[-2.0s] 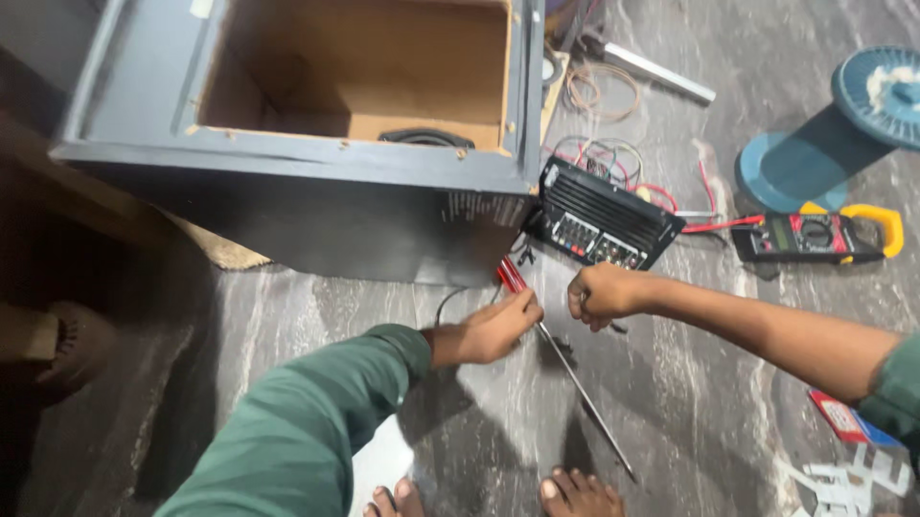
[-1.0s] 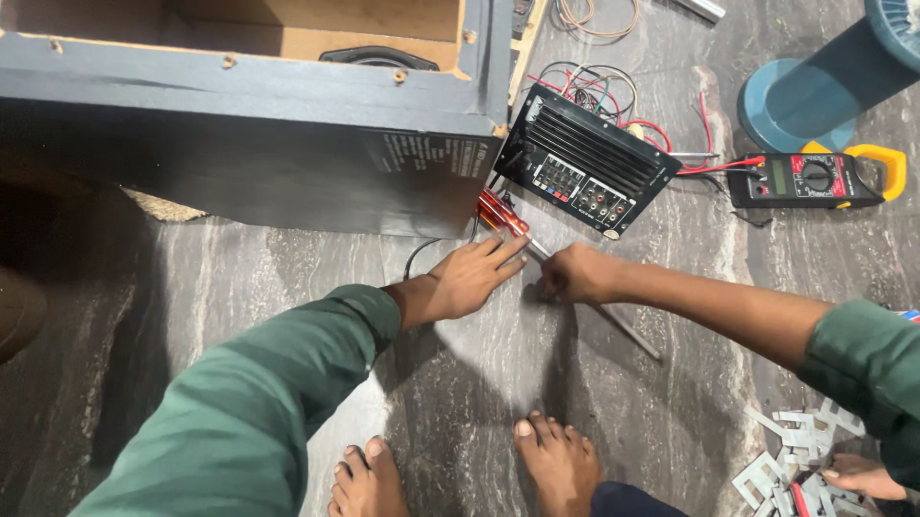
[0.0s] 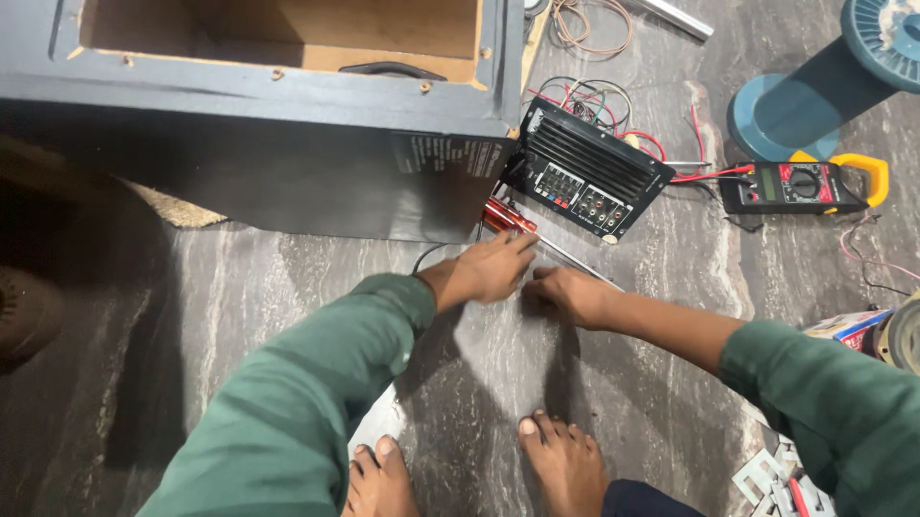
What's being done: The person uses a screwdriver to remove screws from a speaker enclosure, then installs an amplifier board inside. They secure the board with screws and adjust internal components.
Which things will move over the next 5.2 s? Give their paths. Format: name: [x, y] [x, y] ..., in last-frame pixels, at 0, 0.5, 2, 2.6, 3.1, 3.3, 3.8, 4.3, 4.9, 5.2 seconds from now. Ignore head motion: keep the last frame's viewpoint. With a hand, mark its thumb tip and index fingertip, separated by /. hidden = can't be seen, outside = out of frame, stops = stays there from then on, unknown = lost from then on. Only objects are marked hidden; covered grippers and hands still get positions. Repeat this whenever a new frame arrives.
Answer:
left hand: [517, 282]/[528, 258] [535, 259]/[529, 260] [563, 206]/[569, 235] [548, 200]/[557, 227] [538, 232]/[541, 244] [534, 238]/[537, 254] [528, 251]/[528, 270] [509, 254]/[498, 263] [531, 257]/[518, 231] [542, 265]/[532, 227]
right hand: [543, 312]/[533, 300] [556, 273]/[550, 270] [550, 233]/[548, 230] [562, 216]/[564, 232] [545, 254]/[543, 264] [537, 256]/[533, 265] [529, 278]/[532, 273] [536, 278]/[527, 253] [570, 185]/[599, 129] [579, 181]/[605, 132]

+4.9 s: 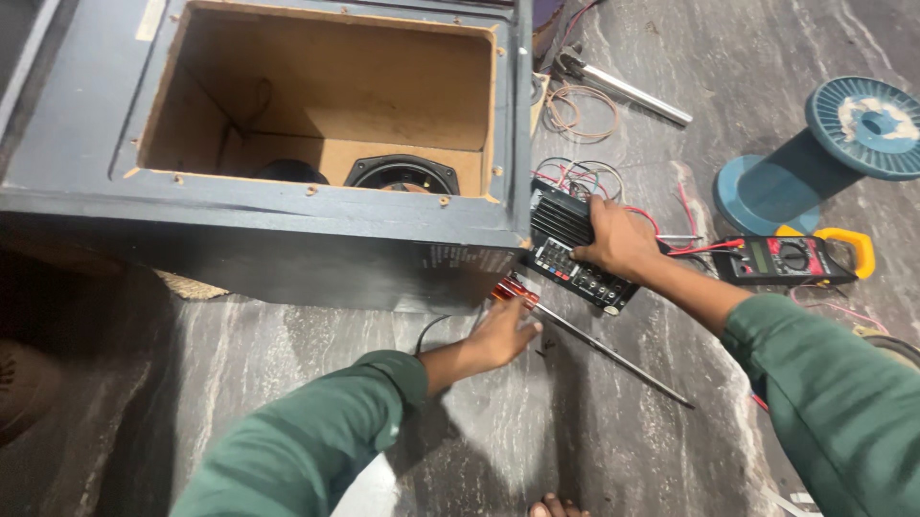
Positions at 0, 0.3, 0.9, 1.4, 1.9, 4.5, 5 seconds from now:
black amplifier panel with circuit board and wires: [584, 247] [597, 245] [672, 121] [764, 38] outside outside outside
left hand: [537, 326]/[523, 299] [548, 334]/[537, 296] [546, 311]/[539, 270] [595, 232]/[552, 164] [644, 147]/[632, 126] unknown
right hand: [572, 257]/[597, 205] [581, 253]/[604, 209] [671, 130]/[743, 96] [793, 10]/outside outside outside outside

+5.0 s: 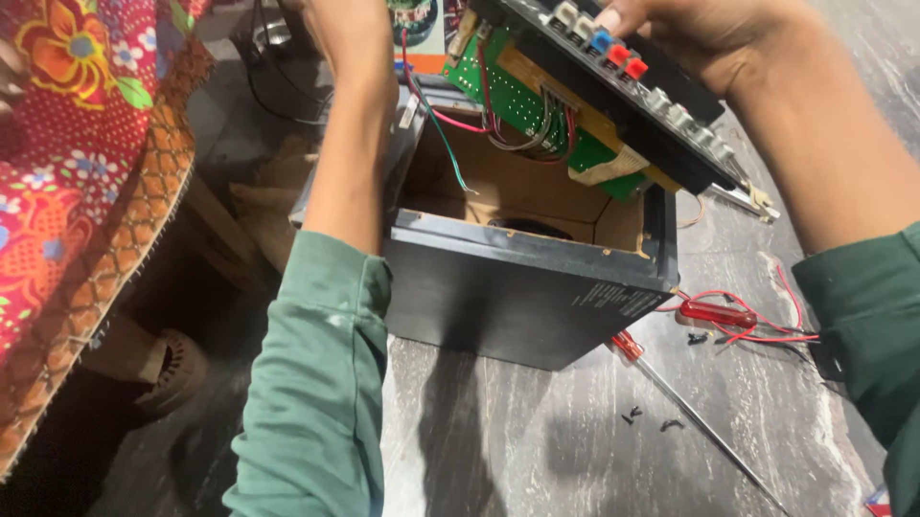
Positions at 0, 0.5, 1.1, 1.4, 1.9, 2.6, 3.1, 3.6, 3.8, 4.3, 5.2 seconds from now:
black amplifier panel with circuit board and wires: [604, 93] [619, 90] [691, 54] [792, 55] [816, 53] [672, 36] [608, 65] [616, 57] [618, 67] [613, 76] [570, 121]
right hand: [618, 26]/[615, 11] [629, 22]/[606, 25] outside outside outside outside [638, 6]/[598, 9] outside/[618, 20] outside/[619, 20] [647, 7]/[596, 2] [561, 86]/[525, 42]

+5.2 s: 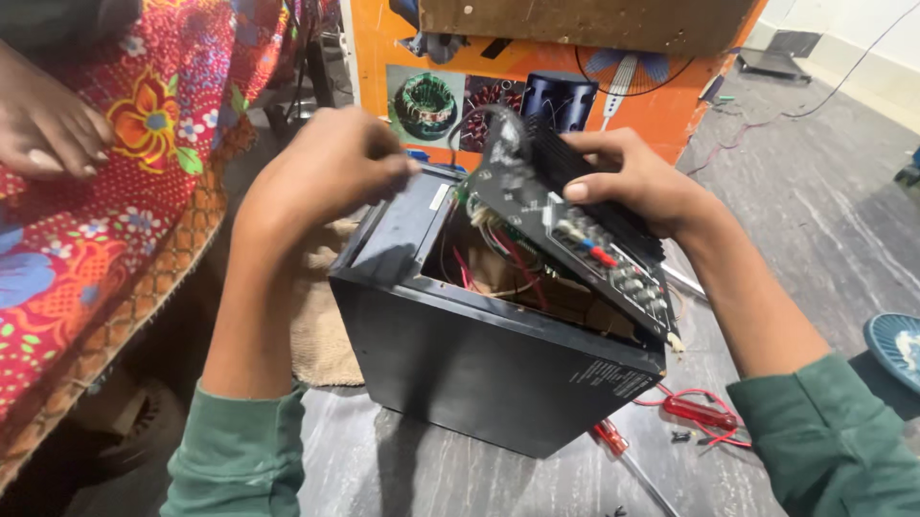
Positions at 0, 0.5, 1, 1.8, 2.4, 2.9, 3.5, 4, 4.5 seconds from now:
black amplifier panel with circuit board and wires: [568, 230] [533, 265] [528, 268] [529, 268] [528, 266] [532, 262] [531, 260] [533, 260] [540, 265]
left hand: [414, 175]/[405, 178] [414, 158]/[417, 165] [488, 189]/[473, 183] [491, 232]/[496, 192] [481, 245]/[494, 188] [485, 235]/[491, 181] [469, 173]/[461, 167] [468, 169]/[458, 168] [473, 170]/[445, 185]
right hand: [562, 202]/[533, 161] [505, 241]/[512, 180] [500, 246]/[518, 199] [494, 245]/[551, 210] [510, 254]/[538, 206] [517, 245]/[545, 200] [518, 245]/[534, 191] [476, 235]/[490, 183] [483, 240]/[499, 190]

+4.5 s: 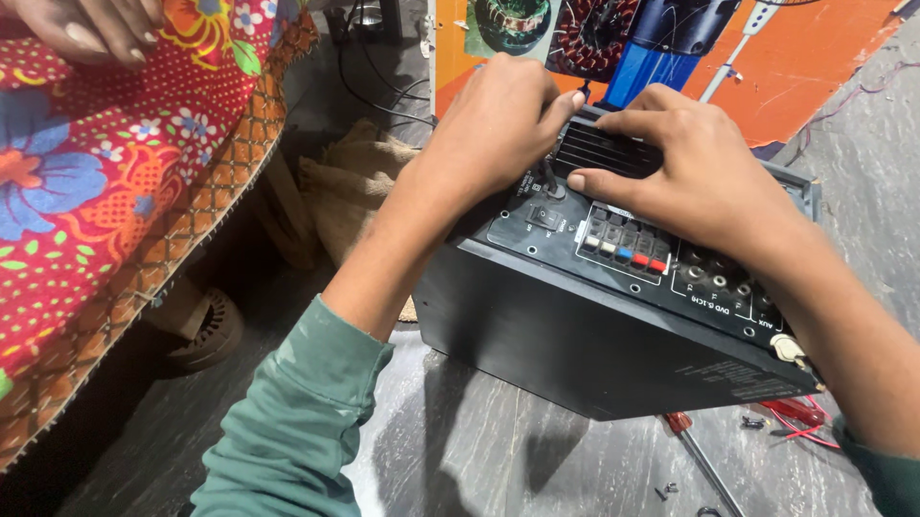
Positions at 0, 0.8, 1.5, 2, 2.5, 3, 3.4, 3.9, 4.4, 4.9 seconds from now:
black amplifier panel with circuit board and wires: [643, 223] [636, 212] [633, 213] [632, 222] [625, 223] [624, 228] [620, 233] [619, 237] [620, 233] [613, 231]
left hand: [577, 95]/[537, 113] [577, 101]/[545, 120] [572, 112]/[542, 131] [577, 129]/[533, 139] [607, 200]/[567, 128] [602, 203]/[553, 126] [606, 211]/[564, 119] [597, 216]/[559, 129] [597, 208]/[562, 125] [595, 205]/[557, 126]
right hand: [578, 186]/[604, 124] [572, 177]/[605, 123] [606, 193]/[638, 141] [705, 194]/[704, 163] [663, 226]/[717, 174] [709, 160]/[710, 155] [700, 151]/[675, 149] [654, 171]/[703, 175] [670, 177]/[692, 176] [610, 183]/[692, 178]

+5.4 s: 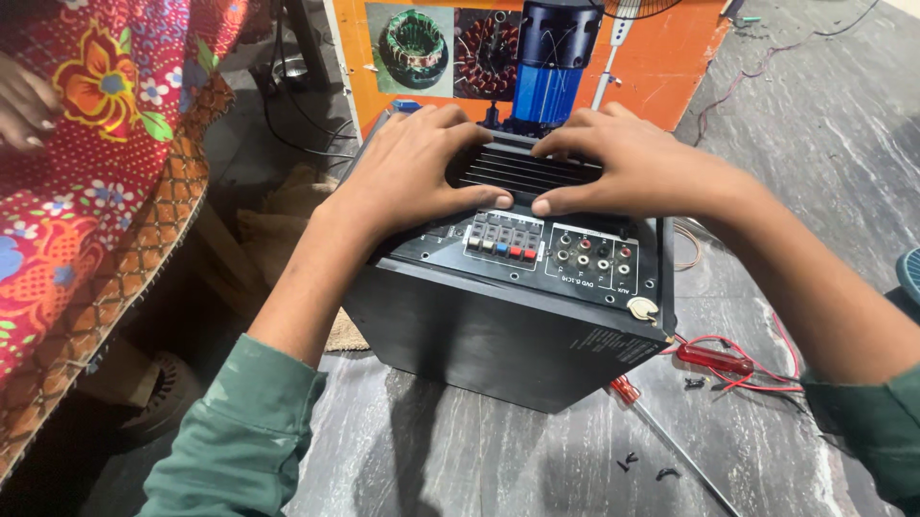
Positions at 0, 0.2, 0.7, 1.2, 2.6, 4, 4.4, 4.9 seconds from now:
left hand: [504, 205]/[479, 139] [503, 206]/[480, 146] [500, 195]/[476, 139] [503, 199]/[473, 145] [453, 112]/[417, 134] [470, 133]/[438, 128] [549, 190]/[529, 101] [591, 222]/[558, 173]
right hand: [538, 213]/[541, 154] [535, 212]/[550, 161] [526, 203]/[553, 155] [532, 202]/[555, 156] [541, 196]/[538, 168] [494, 168]/[494, 83] [596, 61]/[574, 30] [619, 132]/[601, 115]

